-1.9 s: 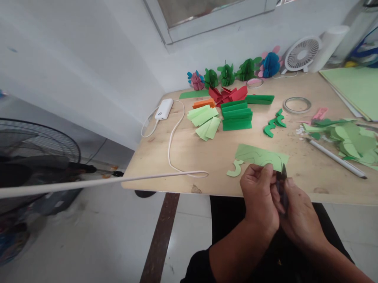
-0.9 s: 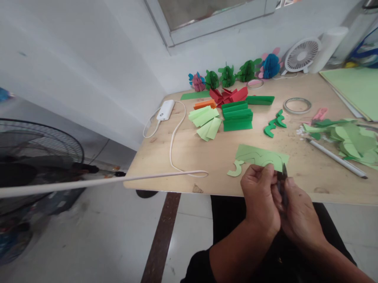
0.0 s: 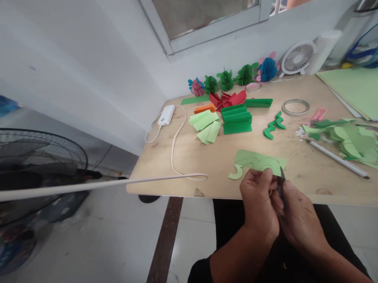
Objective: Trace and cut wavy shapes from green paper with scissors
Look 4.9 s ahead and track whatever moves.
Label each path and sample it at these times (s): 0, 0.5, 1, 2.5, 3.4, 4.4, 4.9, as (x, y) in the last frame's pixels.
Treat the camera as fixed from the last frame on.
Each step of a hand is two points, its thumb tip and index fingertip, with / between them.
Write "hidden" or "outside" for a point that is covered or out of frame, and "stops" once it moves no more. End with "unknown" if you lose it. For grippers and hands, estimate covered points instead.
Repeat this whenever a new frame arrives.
left hand: (275, 167)/(267, 178) (273, 167)/(268, 180) (274, 168)/(269, 181) (274, 174)/(268, 184) (270, 176)/(265, 183) stops
right hand: (283, 179)/(281, 207) (283, 181)/(281, 209) (283, 182)/(283, 210) (284, 185)/(290, 216) (283, 188)/(277, 204) (281, 188)/(277, 205) (280, 188)/(280, 213)

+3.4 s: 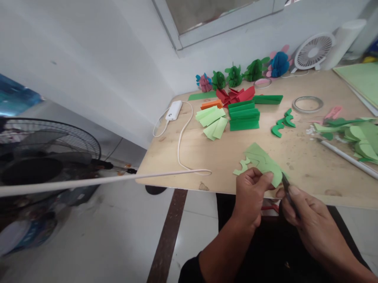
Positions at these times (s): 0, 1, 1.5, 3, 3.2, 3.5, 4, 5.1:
light green paper with traced wavy lines: (265, 163) (264, 164) (264, 164) (267, 168) (267, 168) (268, 169) (269, 170) (272, 171)
left hand: (277, 173)/(270, 180) (278, 173)/(272, 181) (276, 174)/(270, 183) (274, 178)/(268, 185) (274, 179)/(265, 186) (273, 178)/(271, 182) (276, 179)/(271, 185) (278, 179)/(272, 185)
right hand: (289, 186)/(281, 202) (287, 187)/(281, 203) (286, 186)/(284, 211) (285, 189)/(283, 209) (284, 188)/(292, 216) (284, 190)/(280, 208) (284, 190)/(292, 218) (285, 189)/(298, 221)

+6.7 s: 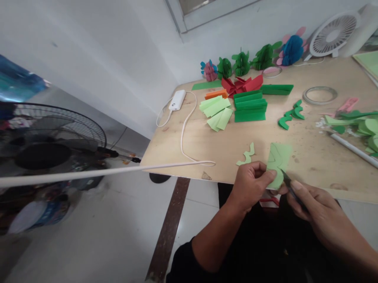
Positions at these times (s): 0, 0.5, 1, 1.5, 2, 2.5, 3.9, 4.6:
light green paper with traced wavy lines: (278, 164) (279, 165) (281, 167) (281, 167) (282, 168) (280, 168) (278, 167) (280, 172)
small dark scissors: (291, 186) (291, 186) (292, 185) (293, 186) (293, 186) (293, 186) (293, 185) (307, 179)
right hand: (288, 181)/(301, 213) (288, 181)/(300, 211) (290, 183)/(291, 206) (290, 182)/(289, 203) (290, 182)/(286, 201) (290, 181)/(288, 203) (292, 185)/(299, 210) (289, 187)/(291, 192)

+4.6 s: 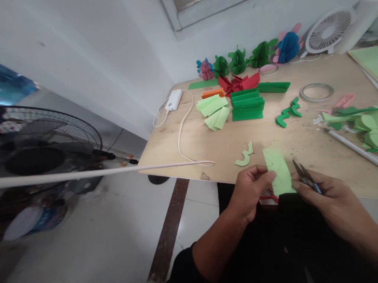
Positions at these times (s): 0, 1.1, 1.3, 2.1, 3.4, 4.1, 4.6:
light green paper with traced wavy lines: (279, 171) (275, 171) (275, 171) (282, 178) (286, 180) (288, 179) (288, 178)
small dark scissors: (305, 177) (321, 193) (314, 193) (291, 193) (293, 200) stops
left hand: (281, 172)/(275, 175) (275, 169)/(268, 174) (273, 169)/(267, 176) (283, 175)/(280, 182) (287, 173)/(280, 181) (289, 172)/(282, 183) (289, 171)/(282, 184)
right hand: (288, 185)/(290, 189) (323, 192)/(308, 190) unknown

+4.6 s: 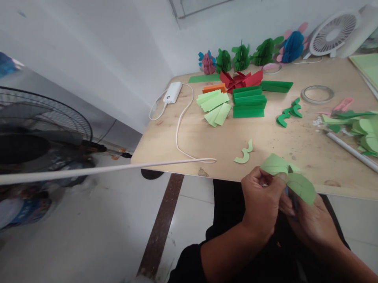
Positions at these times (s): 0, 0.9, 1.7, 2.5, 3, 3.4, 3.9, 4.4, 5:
light green paper with traced wavy lines: (290, 177) (289, 178) (289, 179) (288, 181) (285, 182) (282, 181) (279, 182) (280, 184) (276, 184)
small dark scissors: (293, 196) (293, 197) (293, 198) (294, 196) (292, 192) (290, 188) (288, 186) (289, 186) (287, 188)
left hand: (291, 170)/(283, 182) (292, 170)/(284, 183) (293, 173)/(285, 183) (288, 175)/(281, 181) (284, 176)/(278, 181) (281, 175)/(274, 182) (279, 170)/(274, 178) (283, 172)/(276, 179) (278, 167)/(269, 178)
right hand: (291, 178)/(291, 205) (289, 180)/(292, 205) (290, 181)/(292, 207) (284, 186)/(295, 209) (281, 187)/(293, 208) (281, 184)/(289, 204) (285, 183)/(283, 201) (285, 182)/(282, 197) (284, 185)/(286, 204)

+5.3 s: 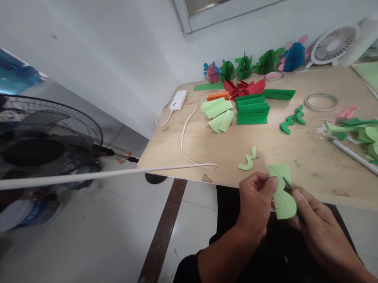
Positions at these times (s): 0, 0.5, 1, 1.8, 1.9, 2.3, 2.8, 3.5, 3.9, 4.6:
right hand: (289, 192)/(294, 212) (288, 194)/(293, 216) (288, 193)/(294, 218) (288, 192)/(292, 213) (288, 192)/(291, 213) (289, 191)/(296, 217) (289, 188)/(294, 213) (290, 189)/(297, 215) (289, 189)/(295, 212) (289, 191)/(289, 206)

